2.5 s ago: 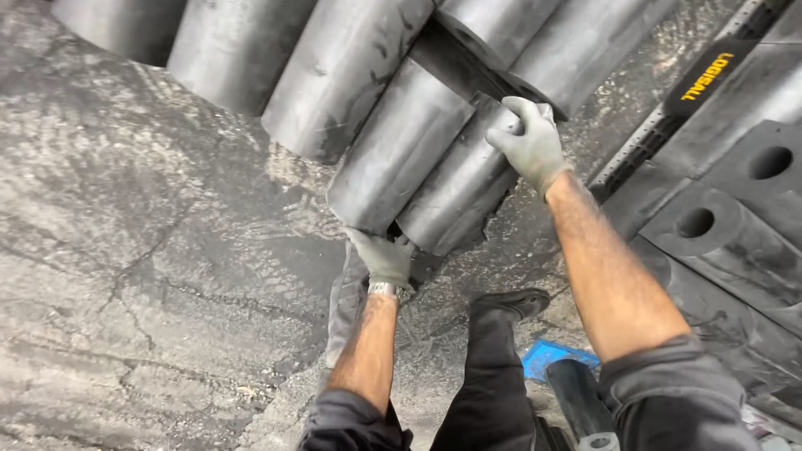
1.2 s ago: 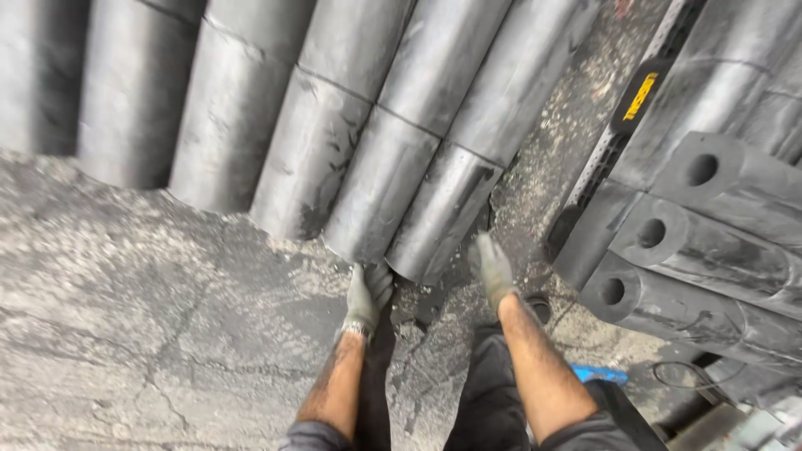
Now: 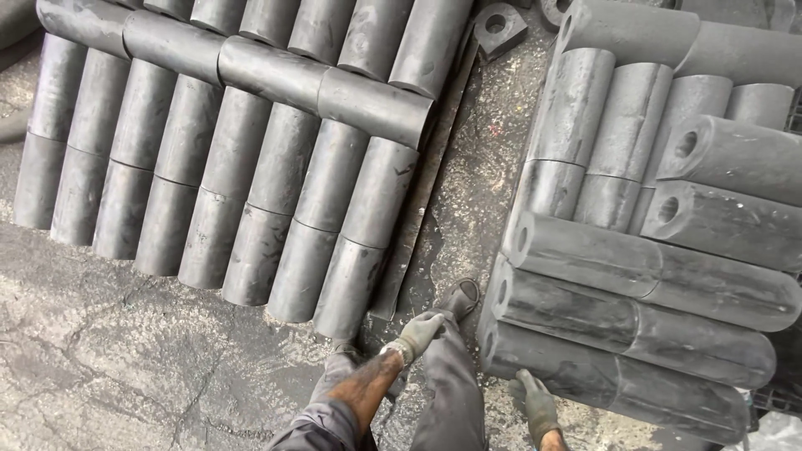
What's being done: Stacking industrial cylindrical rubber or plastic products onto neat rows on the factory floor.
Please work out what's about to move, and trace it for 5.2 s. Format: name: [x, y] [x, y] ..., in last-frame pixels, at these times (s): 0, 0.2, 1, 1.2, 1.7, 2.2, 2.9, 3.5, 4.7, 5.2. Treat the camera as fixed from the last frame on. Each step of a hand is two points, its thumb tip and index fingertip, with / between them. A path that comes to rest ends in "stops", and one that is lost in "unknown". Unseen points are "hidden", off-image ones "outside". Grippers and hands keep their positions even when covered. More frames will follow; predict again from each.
gray D-shaped rubber block: [586, 254] [586, 254] [586, 254] [586, 254] [586, 254] [586, 254] [562, 245] [543, 268] [354, 288] [334, 268]
dark D-shaped rubber block: [564, 309] [564, 309] [564, 309] [564, 309] [564, 309] [547, 318] [530, 310] [513, 333] [335, 356] [307, 328]
left hand: [440, 316]/[444, 319] [464, 303]/[468, 306] [420, 290]/[423, 293] [415, 277]/[418, 282] [408, 252]/[410, 258] [502, 249]/[499, 275] [486, 243]/[492, 259] [471, 245]/[460, 260] [270, 279]/[284, 291] [266, 259]/[276, 268]
right hand: [524, 371]/[516, 373] [546, 353]/[537, 356] [534, 341]/[527, 345] [528, 332]/[523, 336] [534, 311]/[530, 317] [607, 316]/[620, 329] [623, 294]/[629, 311] [567, 326]/[569, 309] [394, 346]/[395, 340] [369, 292]/[348, 300]

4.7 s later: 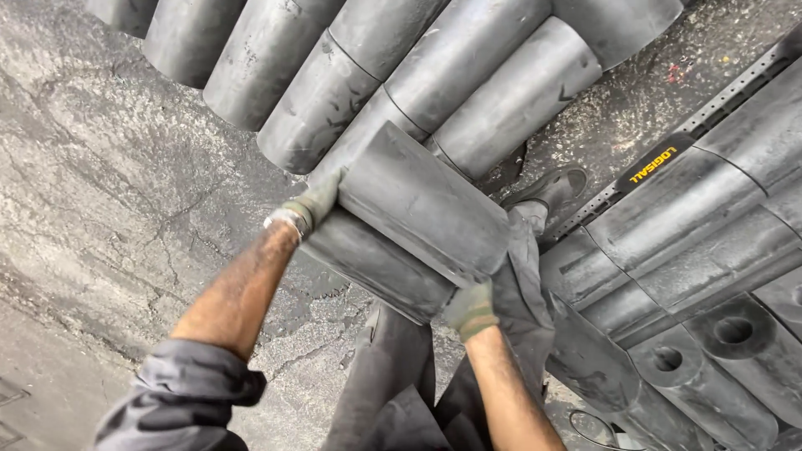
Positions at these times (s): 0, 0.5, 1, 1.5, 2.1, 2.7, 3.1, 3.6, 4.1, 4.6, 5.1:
gray D-shaped rubber block: [424, 203] [409, 169] [412, 159] [415, 165] [393, 163] [412, 162] stops
dark D-shaped rubber block: [376, 266] [356, 227] [357, 218] [350, 217] [352, 209] stops
gray D-shaped rubber block: [612, 366] [612, 366] [612, 366] [612, 366] [612, 366] [612, 366] [618, 368] [639, 368] [624, 351] [593, 341] [379, 320]
left hand: [346, 166]/[349, 180] [341, 130]/[346, 143] [336, 111]/[340, 117] [286, 144]/[297, 148] [401, 225]/[381, 196] [509, 308]/[503, 305] [549, 312]/[515, 295] [590, 298]/[549, 289] [612, 294]/[575, 271] [608, 322]/[582, 302] [319, 280]/[316, 255]
right hand: [444, 284]/[442, 273] [452, 227]/[418, 220] [423, 220]/[412, 204] [445, 222]/[421, 237] [474, 225]/[467, 227] [597, 366]/[600, 367] [635, 421]/[628, 427] [639, 419]/[630, 424] [610, 380]/[594, 368] [586, 379]/[603, 368] [452, 389]/[449, 378]

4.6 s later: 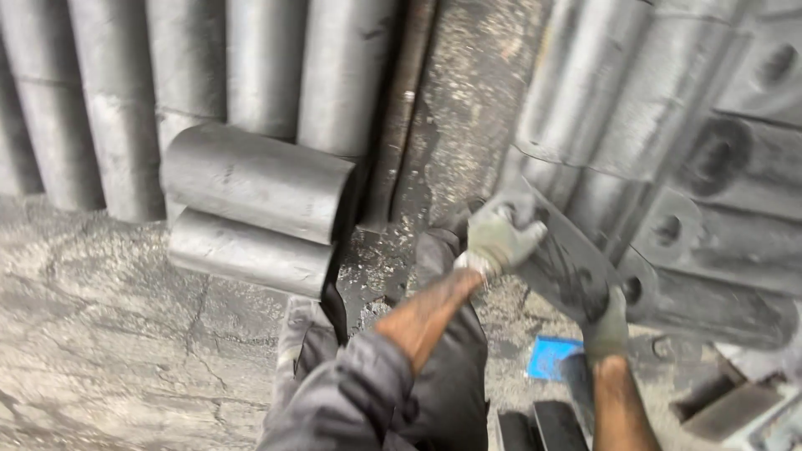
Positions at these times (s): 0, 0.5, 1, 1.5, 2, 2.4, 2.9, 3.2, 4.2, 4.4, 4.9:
gray D-shaped rubber block: [558, 257] [312, 333] outside [114, 134] [132, 133] [148, 133] [119, 130] [107, 128] stops
dark D-shaped rubber block: [708, 304] [708, 304] [708, 304] [708, 304] [708, 304] [708, 304] [708, 304] [708, 304] [568, 315] [478, 321] [270, 345]
left hand: [543, 229]/[518, 222] [107, 318]/[131, 298] outside outside/[40, 107] [10, 77]/[48, 112] [18, 84]/[55, 113] [7, 86]/outside [401, 231]/[399, 221] [594, 383]/[569, 356] [490, 384]/[456, 378] [205, 366]/[209, 360]
right hand: [589, 302]/[606, 281] [440, 376]/[437, 365] [50, 220]/[108, 203] [50, 249]/[70, 243] [83, 278]/[99, 271] [118, 274]/[128, 269] [263, 293]/[265, 288] [466, 313]/[464, 305] [624, 346]/[614, 318] [544, 326]/[527, 309] [323, 326]/[335, 318]

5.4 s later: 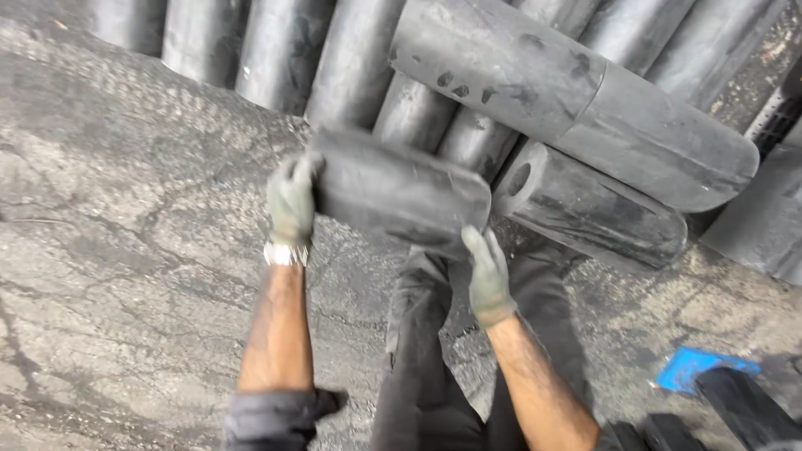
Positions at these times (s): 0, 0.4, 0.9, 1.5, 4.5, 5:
dark D-shaped rubber block: [399, 190] [448, 132] [462, 134] [529, 133] hidden hidden
left hand: [318, 157]/[319, 159] [363, 97]/[373, 96] [384, 90]/[388, 115] [481, 123]/[460, 98] outside outside
right hand: [474, 233]/[465, 217] [469, 262]/[465, 252] [460, 209]/[459, 206] [530, 285]/[523, 285] unknown

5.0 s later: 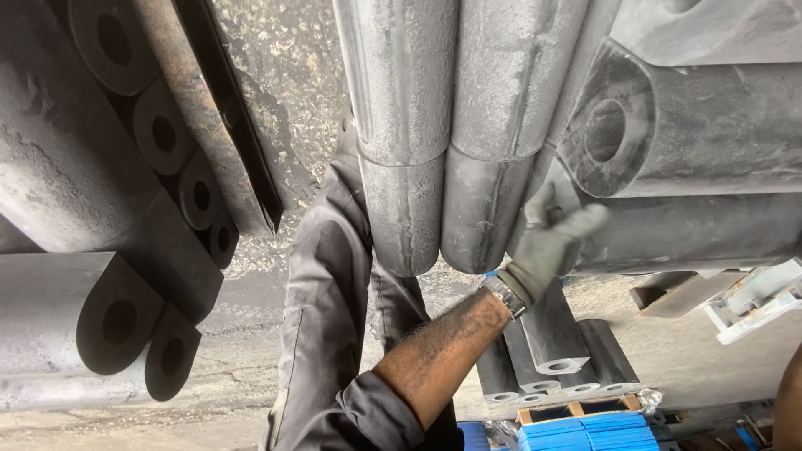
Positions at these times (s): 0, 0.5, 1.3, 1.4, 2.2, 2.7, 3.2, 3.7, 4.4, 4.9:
dark D-shaped rubber block: [683, 233] [663, 222] [699, 239] [699, 239] [699, 242] [737, 263] [739, 252] [706, 248] [584, 324] [572, 324]
scuffed gray D-shaped rubber block: [683, 128] [683, 128] [683, 128] [683, 128] [683, 128] [683, 128] [683, 128] [723, 136] [562, 210] [564, 203]
left hand: [550, 184]/[584, 216] [592, 139]/[564, 181] outside outside [801, 185]/outside [788, 189]/outside [673, 218]/[631, 170] [601, 155]/[612, 180] [525, 297]/[471, 306] [547, 294]/[494, 289]

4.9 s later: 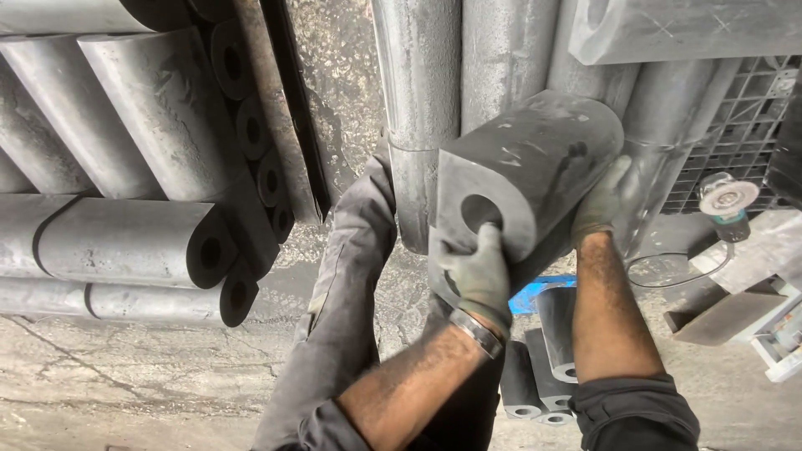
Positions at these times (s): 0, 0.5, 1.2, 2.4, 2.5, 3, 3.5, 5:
dark D-shaped rubber block: [526, 269] [501, 284] [513, 289] [503, 244] [498, 242] [482, 231] [457, 212] [458, 218]
scuffed gray D-shaped rubber block: [529, 175] [569, 184] [585, 197] [634, 196] [633, 194] [630, 195] [618, 192] [606, 267]
left hand: [493, 230]/[460, 234] [549, 235]/[475, 258] [567, 270]/[496, 267] [530, 269]/[477, 264] [516, 264]/[463, 257] [473, 248]/[423, 232] [412, 210]/[383, 212] [475, 233]/[447, 205]
right hand: [626, 157]/[625, 156] [622, 219]/[632, 165] [610, 225]/[648, 166] [697, 221]/[705, 205] [695, 221]/[703, 207] [692, 217]/[707, 197] [670, 217]/[692, 205] [616, 289]/[631, 294]

